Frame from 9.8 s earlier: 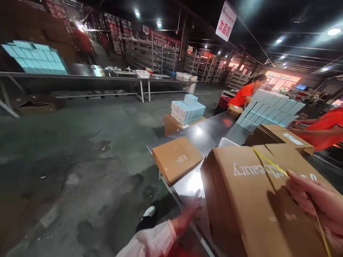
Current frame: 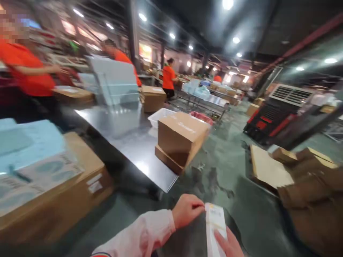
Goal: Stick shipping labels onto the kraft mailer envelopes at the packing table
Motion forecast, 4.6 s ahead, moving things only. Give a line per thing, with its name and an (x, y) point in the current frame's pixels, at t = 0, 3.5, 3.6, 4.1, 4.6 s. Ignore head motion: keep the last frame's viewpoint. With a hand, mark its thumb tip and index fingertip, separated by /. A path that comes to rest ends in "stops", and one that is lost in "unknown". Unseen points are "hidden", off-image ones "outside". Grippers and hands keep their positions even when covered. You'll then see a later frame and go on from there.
strip of white shipping labels: (215, 228) (190, 126) stops
black pen: hidden (184, 102) (186, 108) (184, 113) (185, 114)
left hand: (203, 211)/(205, 214) (193, 126)/(189, 126) stops

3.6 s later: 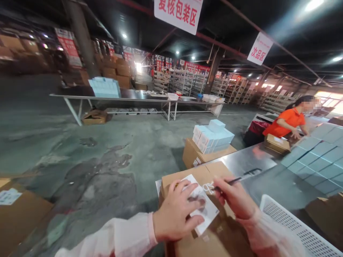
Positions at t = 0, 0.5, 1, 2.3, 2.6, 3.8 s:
black pen: (237, 180) (221, 174) (220, 176) (218, 174) (218, 174) (222, 176)
right hand: (213, 174)/(215, 186) (196, 172)/(200, 185) (193, 177)/(203, 191) (195, 178)/(204, 190) (195, 178)/(204, 190) (198, 178)/(208, 190)

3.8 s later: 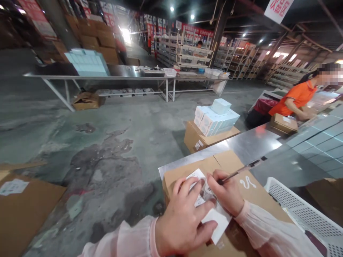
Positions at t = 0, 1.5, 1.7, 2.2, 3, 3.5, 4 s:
black pen: (238, 172) (243, 174) (244, 175) (241, 176) (240, 172) (241, 173) (241, 161)
left hand: (215, 225)/(216, 202) (216, 226)/(220, 193) (216, 226)/(219, 193) (215, 225)/(218, 194) (215, 226)/(219, 193) (215, 226)/(219, 193) (215, 228)/(218, 196)
right hand: (208, 174)/(220, 187) (206, 174)/(215, 184) (208, 172)/(219, 187) (209, 173)/(221, 187) (210, 174)/(220, 186) (211, 172)/(222, 185) (218, 175)/(231, 181)

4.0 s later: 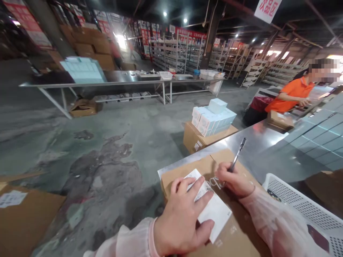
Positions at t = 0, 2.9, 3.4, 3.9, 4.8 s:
strip of white shipping labels: (210, 206) outside outside outside outside
black pen: (236, 158) hidden (286, 237) stops
left hand: (211, 225)/(214, 194) outside unknown

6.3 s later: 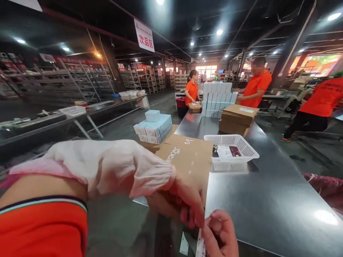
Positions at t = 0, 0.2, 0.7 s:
strip of white shipping labels: (201, 244) outside outside
left hand: (202, 227)/(199, 227) (163, 243)/(161, 244) (132, 238)/(141, 237)

